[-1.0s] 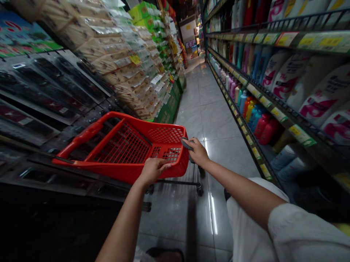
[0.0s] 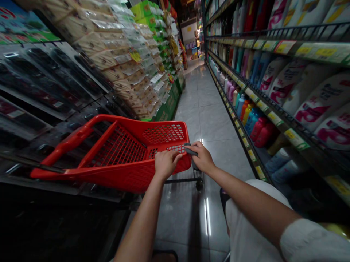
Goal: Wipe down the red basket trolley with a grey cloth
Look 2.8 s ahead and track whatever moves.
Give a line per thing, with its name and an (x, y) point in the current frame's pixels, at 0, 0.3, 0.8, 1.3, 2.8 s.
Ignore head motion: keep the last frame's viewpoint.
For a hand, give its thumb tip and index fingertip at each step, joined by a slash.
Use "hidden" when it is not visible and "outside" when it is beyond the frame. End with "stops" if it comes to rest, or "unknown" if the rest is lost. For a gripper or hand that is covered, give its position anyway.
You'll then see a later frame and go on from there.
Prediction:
red basket trolley: (130, 154) (132, 155) (132, 155) (128, 159) (127, 172)
grey cloth: (190, 151) (195, 137) (198, 147) (197, 145) hidden
left hand: (182, 155)/(179, 155) (185, 157)/(183, 160) (189, 150)/(184, 152) (175, 152)/(174, 154) (180, 146)/(176, 153)
right hand: (193, 152)/(185, 146) (196, 140)/(192, 133) (197, 152)/(191, 147) (196, 149)/(192, 140) unknown

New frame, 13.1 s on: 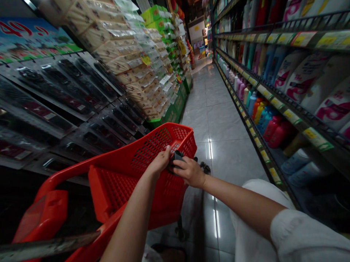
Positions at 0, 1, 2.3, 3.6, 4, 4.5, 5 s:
red basket trolley: (127, 186) (132, 180) (135, 179) (135, 179) stops
grey cloth: (176, 159) (200, 141) (193, 144) (193, 159) (193, 146) (191, 160) (194, 153)
left hand: (174, 145)/(178, 159) (179, 152)/(175, 161) (181, 150)/(178, 157) (178, 145)/(173, 155) stops
right hand: (180, 170)/(169, 169) (201, 139)/(199, 133) (192, 152)/(192, 139) (191, 162)/(190, 153) (192, 155)/(192, 142) (190, 164)/(190, 153) (195, 150)/(192, 146)

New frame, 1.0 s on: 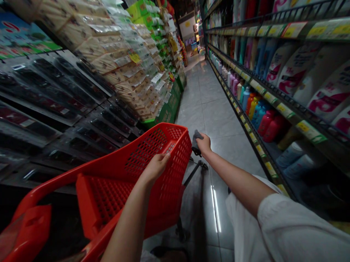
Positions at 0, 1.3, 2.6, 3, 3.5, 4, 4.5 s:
grey cloth: (196, 140) (188, 144) (189, 160) (189, 146) (188, 160) (190, 153) hidden
left hand: (173, 154)/(170, 163) (175, 152)/(173, 159) (172, 147)/(167, 158) stops
right hand: (196, 139)/(194, 132) (188, 152)/(188, 139) (187, 162)/(186, 153) (188, 155)/(187, 142) (186, 164)/(187, 154) (190, 150)/(188, 146) unknown

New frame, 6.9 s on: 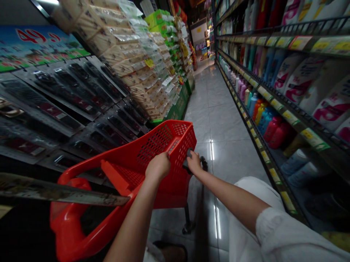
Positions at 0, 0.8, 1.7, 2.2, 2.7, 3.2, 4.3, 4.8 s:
red basket trolley: (139, 172) (149, 159) (153, 154) (151, 156) (151, 157) (150, 157) (150, 157) (151, 154)
grey cloth: (188, 159) (187, 152) (188, 153) (194, 131) (197, 134) (192, 140) (195, 149) (191, 162)
left hand: (167, 158)/(170, 161) (177, 149)/(179, 150) (179, 146)/(181, 148) (178, 148)/(179, 150) (177, 151)/(179, 152) (179, 146)/(179, 151) stops
right hand: (188, 157)/(185, 149) (189, 158)/(186, 143) (190, 166)/(180, 152) (197, 144)/(189, 131) (198, 139)/(195, 127) (195, 150)/(188, 139) (196, 147)/(195, 140) (192, 161)/(191, 152)

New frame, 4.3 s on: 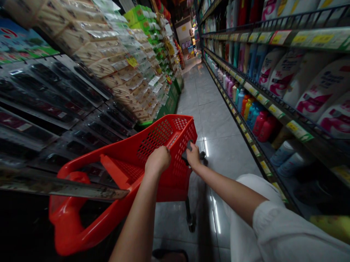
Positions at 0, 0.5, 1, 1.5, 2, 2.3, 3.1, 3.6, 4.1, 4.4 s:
red basket trolley: (138, 166) (139, 162) (142, 156) (150, 155) (144, 158) (138, 165) (129, 168) (108, 194) (93, 231) (88, 247)
grey cloth: (187, 151) (185, 164) (180, 159) (178, 143) (176, 142) (175, 143) (144, 170) (147, 175) (155, 203) (167, 180)
left hand: (168, 151)/(168, 156) (168, 150)/(168, 153) (169, 145)/(170, 149) (151, 165)/(153, 159) (141, 179)/(148, 168) (29, 175)/(69, 163) (33, 159)/(91, 167) (5, 178)/(83, 178) outside/(70, 223) outside/(55, 248)
right hand: (188, 149)/(186, 142) (185, 164)/(184, 155) (179, 164)/(179, 150) (180, 153)/(173, 138) (180, 154)/(169, 140) (180, 154)/(168, 141) (156, 182)/(134, 173) (155, 189)/(134, 176) (160, 204)/(145, 189) (179, 195)/(163, 188)

